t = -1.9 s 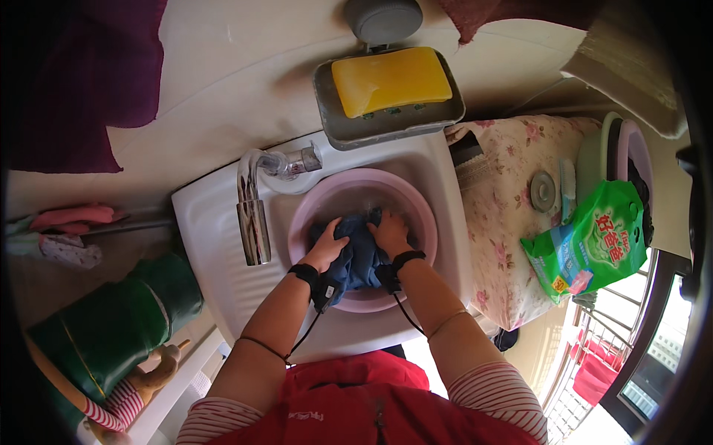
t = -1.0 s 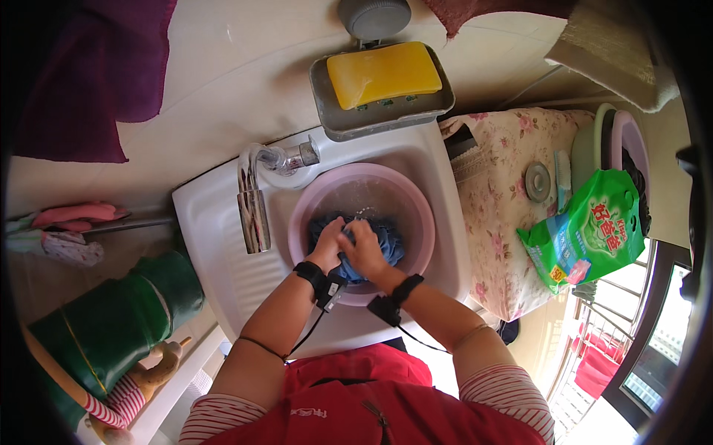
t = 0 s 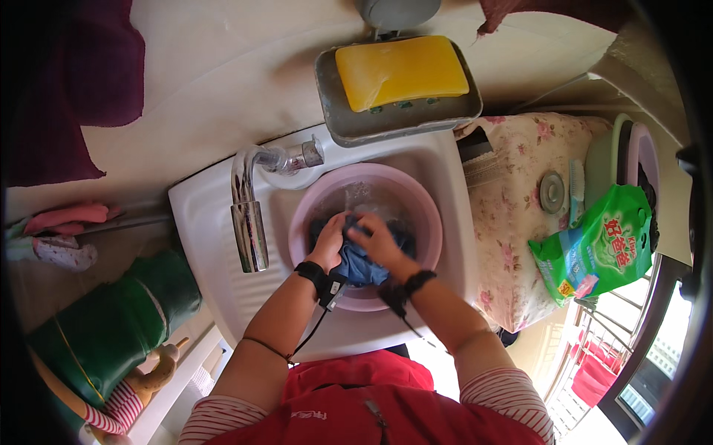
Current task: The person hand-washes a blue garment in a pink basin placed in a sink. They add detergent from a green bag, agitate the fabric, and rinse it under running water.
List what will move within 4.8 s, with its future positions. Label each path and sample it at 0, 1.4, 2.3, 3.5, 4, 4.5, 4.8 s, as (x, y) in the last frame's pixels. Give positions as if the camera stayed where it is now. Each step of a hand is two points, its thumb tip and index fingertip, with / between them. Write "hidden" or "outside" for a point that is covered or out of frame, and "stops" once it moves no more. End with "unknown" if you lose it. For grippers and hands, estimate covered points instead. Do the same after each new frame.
left hand: (342, 216)/(351, 213) (344, 219)/(351, 219) (345, 219)/(355, 214) (349, 216)/(360, 216) (351, 225)/(360, 225) (344, 241)/(341, 210) (340, 219)/(339, 209)
right hand: (350, 235)/(354, 223) (373, 206)/(379, 205) (345, 226)/(354, 216) (348, 235)/(354, 226) (352, 228)/(360, 222) (372, 218)/(379, 201) (362, 222)/(370, 210)

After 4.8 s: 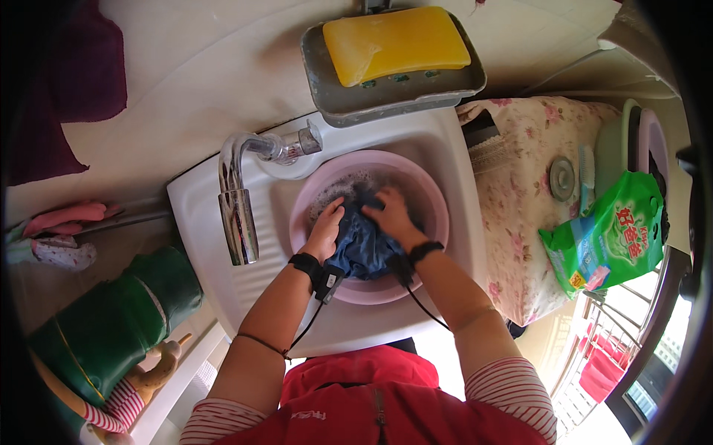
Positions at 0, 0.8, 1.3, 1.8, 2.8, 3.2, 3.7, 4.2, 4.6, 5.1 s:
left hand: (343, 209)/(342, 199) (360, 218)/(367, 221) (334, 235)/(334, 218) (332, 267)/(328, 256) (349, 229)/(347, 216) (309, 211)/(312, 217) (337, 231)/(326, 202) (350, 212)/(351, 207) (355, 208)/(366, 207) (356, 260)/(360, 218)
right hand: (365, 212)/(373, 200) (358, 221)/(364, 221) (402, 231)/(402, 226) (419, 252)/(423, 241) (398, 247)/(393, 233) (420, 196)/(425, 189) (392, 213)/(401, 186) (379, 197)/(384, 189) (354, 240)/(359, 237) (385, 237)/(386, 204)

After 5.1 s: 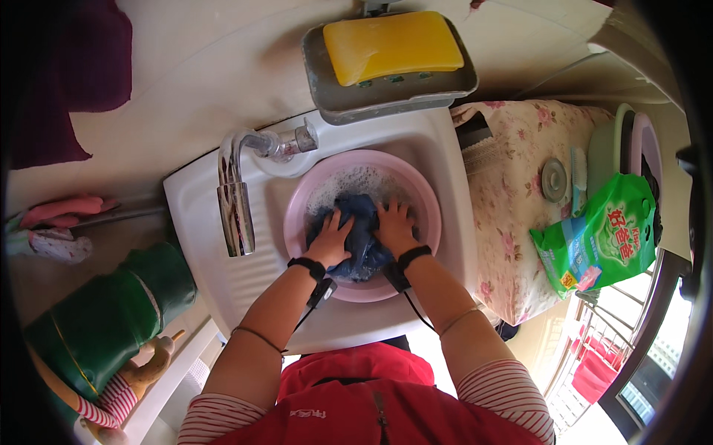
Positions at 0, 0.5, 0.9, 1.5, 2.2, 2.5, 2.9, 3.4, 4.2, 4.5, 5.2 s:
blue garment: (358, 234) (372, 241) (422, 260) (359, 240) (394, 236) (361, 229) (369, 235) (367, 236) (365, 244) stops
left hand: (349, 259)/(353, 217) (351, 264)/(337, 214) (382, 259)/(394, 206) (331, 246)/(330, 213) (363, 266)/(363, 229) (353, 271)/(349, 233) (348, 261)/(353, 233) (343, 256)/(352, 227) (364, 267)/(360, 241) (356, 261)/(356, 232) (356, 263)/(356, 229)
right hand: (378, 236)/(380, 204) (407, 252)/(415, 233) (445, 337)/(459, 324) (391, 245)/(403, 212) (425, 237)/(413, 210) (381, 216)/(393, 198) (373, 205)/(384, 184) (370, 197)/(382, 186) (360, 243)/(364, 213) (370, 212)/(372, 192) (374, 243)/(375, 213)

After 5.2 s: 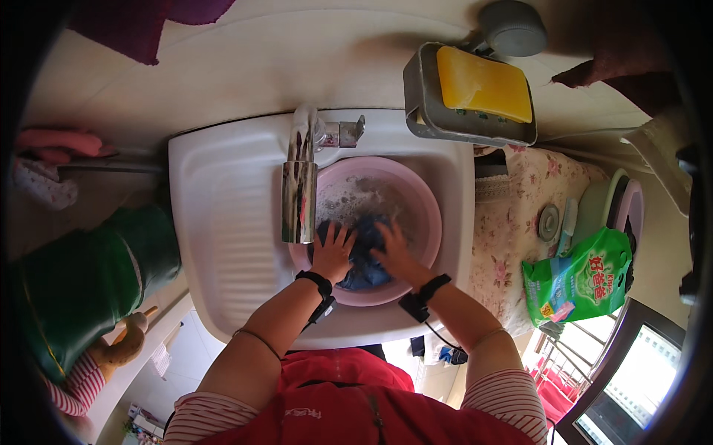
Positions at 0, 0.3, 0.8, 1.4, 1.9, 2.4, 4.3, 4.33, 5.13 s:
blue garment: (363, 253) (362, 246) (360, 247) (362, 249) (359, 249) (389, 245) (365, 241) (366, 241) (359, 238)
left hand: (347, 265)/(353, 232) (347, 260)/(351, 227) (348, 258)/(350, 228) (342, 259)/(356, 235) (347, 259)/(356, 233) (357, 259)/(347, 224) (327, 237)/(339, 233) (325, 235)/(338, 233) (324, 235)/(340, 216)
right hand: (370, 248)/(377, 220) (363, 214)/(366, 196) (360, 213)/(363, 197) (360, 219)/(365, 196) (357, 225)/(362, 204) (432, 238)/(424, 217) (355, 219)/(348, 215) (355, 219)/(349, 215) (386, 234)/(387, 204)

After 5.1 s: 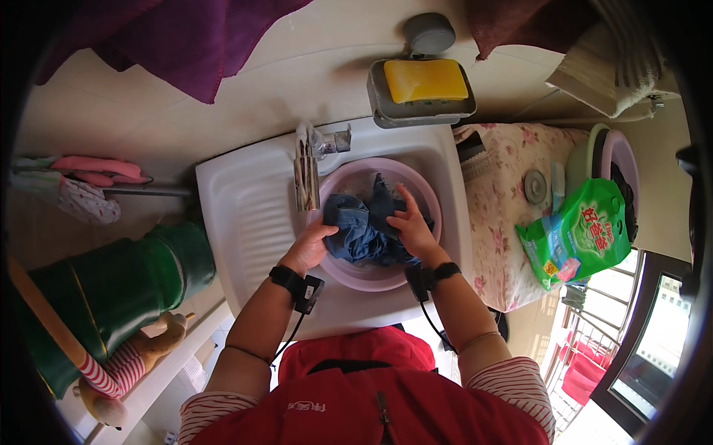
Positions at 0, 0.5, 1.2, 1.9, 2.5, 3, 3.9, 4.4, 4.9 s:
blue garment: (367, 227) (374, 230) (371, 234) (372, 236) (364, 235) (366, 233) (386, 229) (372, 235) (387, 227)
left hand: (335, 226)/(348, 210) (352, 231)/(348, 212) (350, 243)/(357, 224) (327, 232)/(322, 225) (333, 228)/(332, 219) (339, 226)/(336, 210) (341, 210)/(348, 213) (341, 224)/(330, 211) (341, 208)/(350, 214)
right hand: (389, 221)/(388, 197) (371, 233)/(370, 226) (370, 237)/(364, 213) (379, 260)/(375, 232) (388, 227)/(384, 208) (363, 205)/(367, 199) (344, 213)/(350, 214) (354, 209)/(360, 206) (347, 208)/(353, 206)

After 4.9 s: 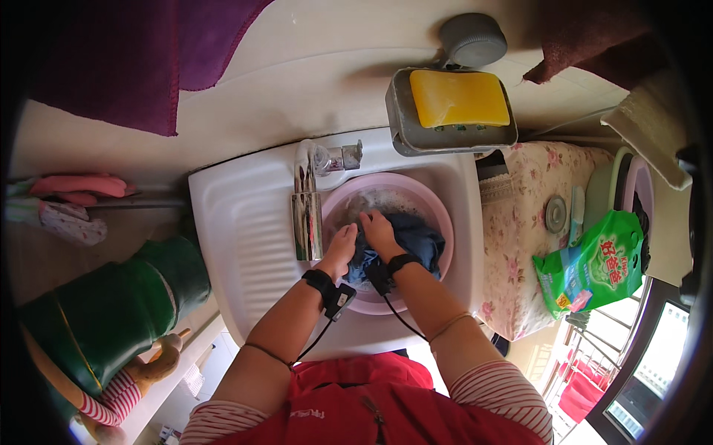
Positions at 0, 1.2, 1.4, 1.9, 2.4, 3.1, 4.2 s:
left hand: (346, 223)/(355, 228) (340, 218)/(345, 216) (347, 216)/(355, 220) (345, 217)/(352, 220) (350, 234)/(337, 221) (343, 215)/(351, 224) (350, 238)/(338, 215)
right hand: (352, 223)/(359, 221) (351, 227)/(356, 230) (350, 225)/(353, 221) (349, 227)/(355, 223) (357, 222)/(366, 218) (368, 215)/(360, 223) (360, 213)/(375, 203)

